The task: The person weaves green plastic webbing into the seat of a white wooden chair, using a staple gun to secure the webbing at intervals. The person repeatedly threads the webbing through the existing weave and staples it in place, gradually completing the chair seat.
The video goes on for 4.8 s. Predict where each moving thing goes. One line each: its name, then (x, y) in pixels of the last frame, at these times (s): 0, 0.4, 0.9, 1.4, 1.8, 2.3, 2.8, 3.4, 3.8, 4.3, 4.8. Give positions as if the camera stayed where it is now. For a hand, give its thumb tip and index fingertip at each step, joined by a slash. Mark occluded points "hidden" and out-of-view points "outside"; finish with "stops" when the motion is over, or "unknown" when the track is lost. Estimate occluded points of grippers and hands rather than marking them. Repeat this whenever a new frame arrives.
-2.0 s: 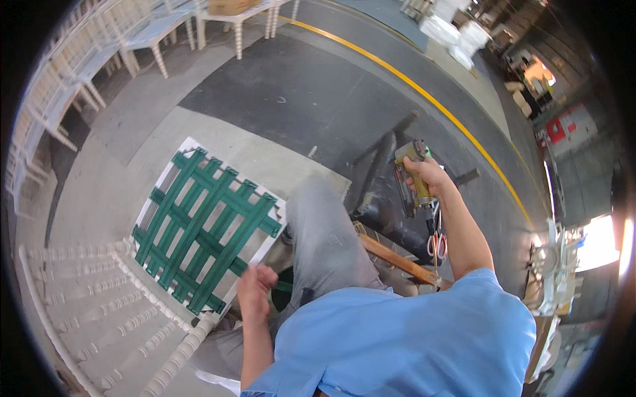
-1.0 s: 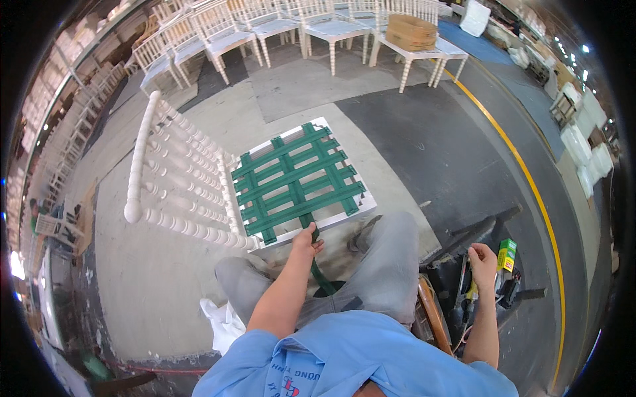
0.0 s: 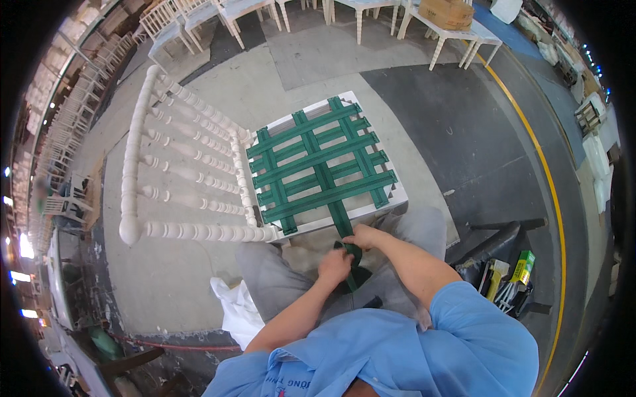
green webbing strap: (350, 248) (338, 241) (339, 244) (338, 241) (338, 244) (344, 255) (342, 265) (350, 265) (339, 248) (333, 239) (344, 224)
left hand: (354, 256)/(347, 252) (342, 227)/(322, 222) (346, 224)/(327, 221) (343, 226)/(324, 224) (341, 227)/(323, 222) (332, 239)/(338, 243) (326, 228)/(335, 228) (325, 228)/(335, 227) (324, 208)/(332, 206) (326, 206)/(333, 202) (337, 206)/(337, 206)
right hand: (341, 241)/(350, 243) (342, 246)/(348, 244) (346, 236)/(345, 223) (346, 218)/(332, 225) (343, 196)/(329, 200) (336, 210)/(327, 217) (336, 222)/(338, 228) (345, 231)/(347, 234) (356, 254)/(357, 255) (487, 280)/(495, 279) (493, 265)/(500, 250)

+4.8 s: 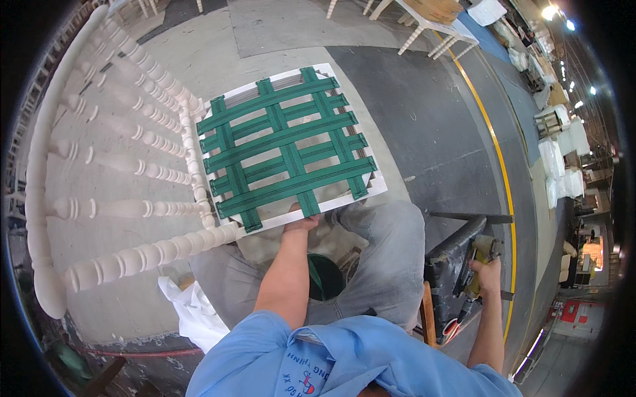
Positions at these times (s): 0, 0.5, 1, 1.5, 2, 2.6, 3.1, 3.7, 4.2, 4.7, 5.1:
yellow pneumatic staple gun: (479, 264) (347, 223) (339, 223) (331, 225) (382, 232) (353, 233) (338, 220) (328, 224) (489, 252) (460, 276) (465, 275)
green webbing strap: (311, 214) (319, 209) (319, 210) (319, 206) (320, 221) (293, 229) (294, 223) (294, 224) (293, 221) (286, 226) (296, 229)
left hand: (303, 194)/(303, 193) (307, 194)/(315, 189) (301, 193)/(311, 190) (297, 192)/(309, 190) (322, 225)/(322, 230) (295, 186)/(302, 189) (297, 184)/(306, 189) (298, 184)/(307, 189) (304, 209)/(305, 202) (294, 217)/(290, 204) (303, 222)/(292, 212)
right hand: (471, 261)/(477, 247) (330, 219)/(333, 218) (321, 220)/(326, 221) (312, 225)/(318, 225) (367, 221)/(368, 222) (334, 220)/(336, 222) (321, 213)/(326, 212) (310, 218)/(316, 218) (485, 237)/(482, 234) (466, 257)/(457, 261) (452, 323)/(456, 329)

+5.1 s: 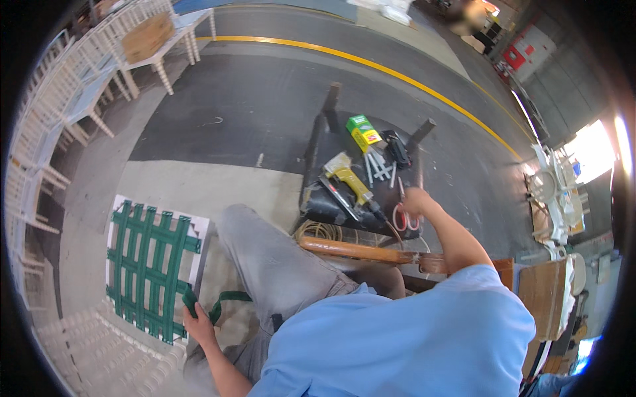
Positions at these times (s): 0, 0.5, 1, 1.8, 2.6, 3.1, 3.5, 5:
red and white scissors: (403, 211) (424, 223) (192, 276) (219, 221) (390, 211) (386, 200) stops
green webbing strap: (200, 308) (199, 316) (185, 318) (194, 305) (210, 299) (210, 329) (214, 332) (195, 298)
left hand: (195, 301)/(188, 302) (182, 306)/(188, 300) (164, 303)/(170, 298) (188, 308)/(188, 302) (208, 306)/(210, 306) (206, 332)/(206, 323) (205, 332)/(206, 325) (175, 302)/(176, 297)
right hand: (398, 211)/(409, 209) (414, 218)/(413, 203) (219, 268)/(200, 249) (234, 226)/(229, 202) (371, 188)/(376, 179) (199, 198)/(140, 266) (218, 218)/(186, 332) (162, 296)/(169, 294)

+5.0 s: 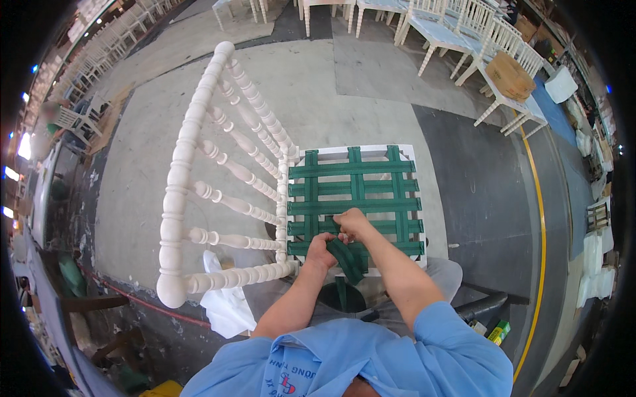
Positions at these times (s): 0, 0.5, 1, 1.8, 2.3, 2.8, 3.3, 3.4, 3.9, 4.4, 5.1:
yellow pneumatic staple gun: (475, 329) hidden hidden hidden hidden hidden hidden hidden (474, 334) (472, 335) (361, 167)
green webbing strap: (343, 253) (337, 211) (332, 190) (329, 180) (332, 177) (332, 166) (337, 181) (332, 212) (330, 234) (330, 231) (334, 223)
left hand: (333, 233)/(337, 232) (331, 219)/(335, 214) (313, 181)/(323, 177) (324, 174)/(323, 175) (327, 168)/(327, 170) (326, 168)/(324, 160) (337, 167)/(332, 152) (336, 167)/(330, 153) (332, 165)/(325, 152) (334, 166)/(327, 152) (334, 171)/(327, 154)
right hand: (333, 217)/(335, 223) (342, 192)/(345, 187) (341, 181)/(344, 179) (337, 169)/(339, 167) (335, 171)/(335, 165) (333, 152)/(334, 152) (346, 145)/(346, 142) (372, 149)/(372, 147) (477, 328)/(482, 331) (465, 341)/(473, 334) (363, 158)/(364, 161)

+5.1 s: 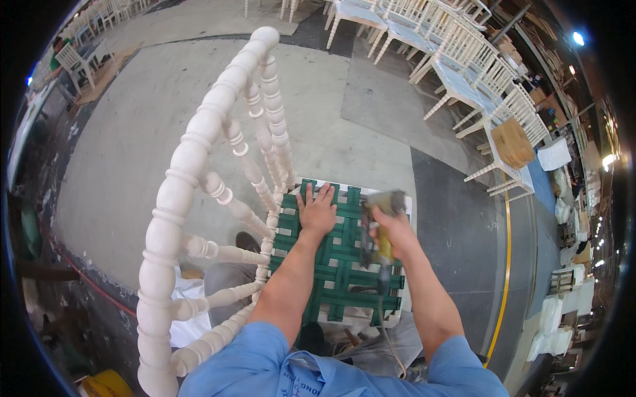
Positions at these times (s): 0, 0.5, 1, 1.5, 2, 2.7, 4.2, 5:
yellow pneumatic staple gun: (382, 228) (352, 201) (349, 202) (339, 201) (342, 201) (386, 244) (415, 396) (415, 396)
green webbing strap: (320, 260) (327, 265) (329, 211) (327, 218) (328, 215) (320, 277) (313, 296) (312, 318)
left hand: (335, 206)/(332, 186) (336, 206)/(334, 187) (330, 239)/(328, 221) (330, 242)/(328, 225) (329, 241)/(327, 225) (325, 240)/(323, 223) (317, 281)/(308, 281) (317, 333)/(315, 334)
right hand: (377, 209)/(375, 211) (343, 181)/(344, 190) (340, 180)/(343, 188) (331, 180)/(335, 187) (332, 183)/(336, 189) (379, 219)/(379, 223) (437, 365)/(442, 361) (310, 299)/(307, 304)

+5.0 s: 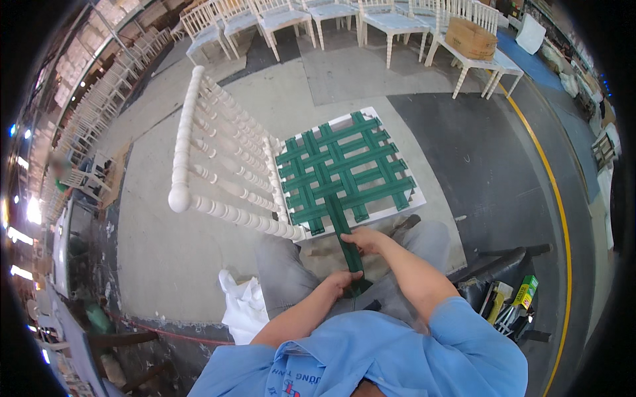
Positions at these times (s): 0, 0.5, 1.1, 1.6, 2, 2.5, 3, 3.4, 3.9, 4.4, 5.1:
yellow pneumatic staple gun: (497, 301) (497, 301) (497, 301) (497, 301) (497, 301) (497, 301) (497, 301) (497, 301) (494, 301) (484, 251) (361, 232)
green webbing strap: (352, 256) (349, 252) (347, 257) (340, 236) (343, 252) (341, 267) (340, 264) (336, 244) (350, 248) stops
left hand: (363, 269)/(363, 273) (349, 251)/(350, 255) (335, 232)/(346, 238) (340, 235)/(350, 240) (334, 248)/(341, 248) (324, 242)/(335, 241) (328, 234)/(337, 233) (327, 221)/(334, 220) (328, 219)/(334, 218) (335, 218)/(341, 217) (338, 217)/(344, 217)
right hand: (339, 237)/(341, 245) (345, 256)/(353, 252) (349, 242)/(346, 252) (341, 220)/(337, 224) (331, 226)/(328, 232) (339, 240)/(338, 247) (347, 246)/(347, 252) (373, 240)/(373, 243) (490, 303)/(498, 302) (475, 246)/(479, 239) (344, 225)/(352, 228)

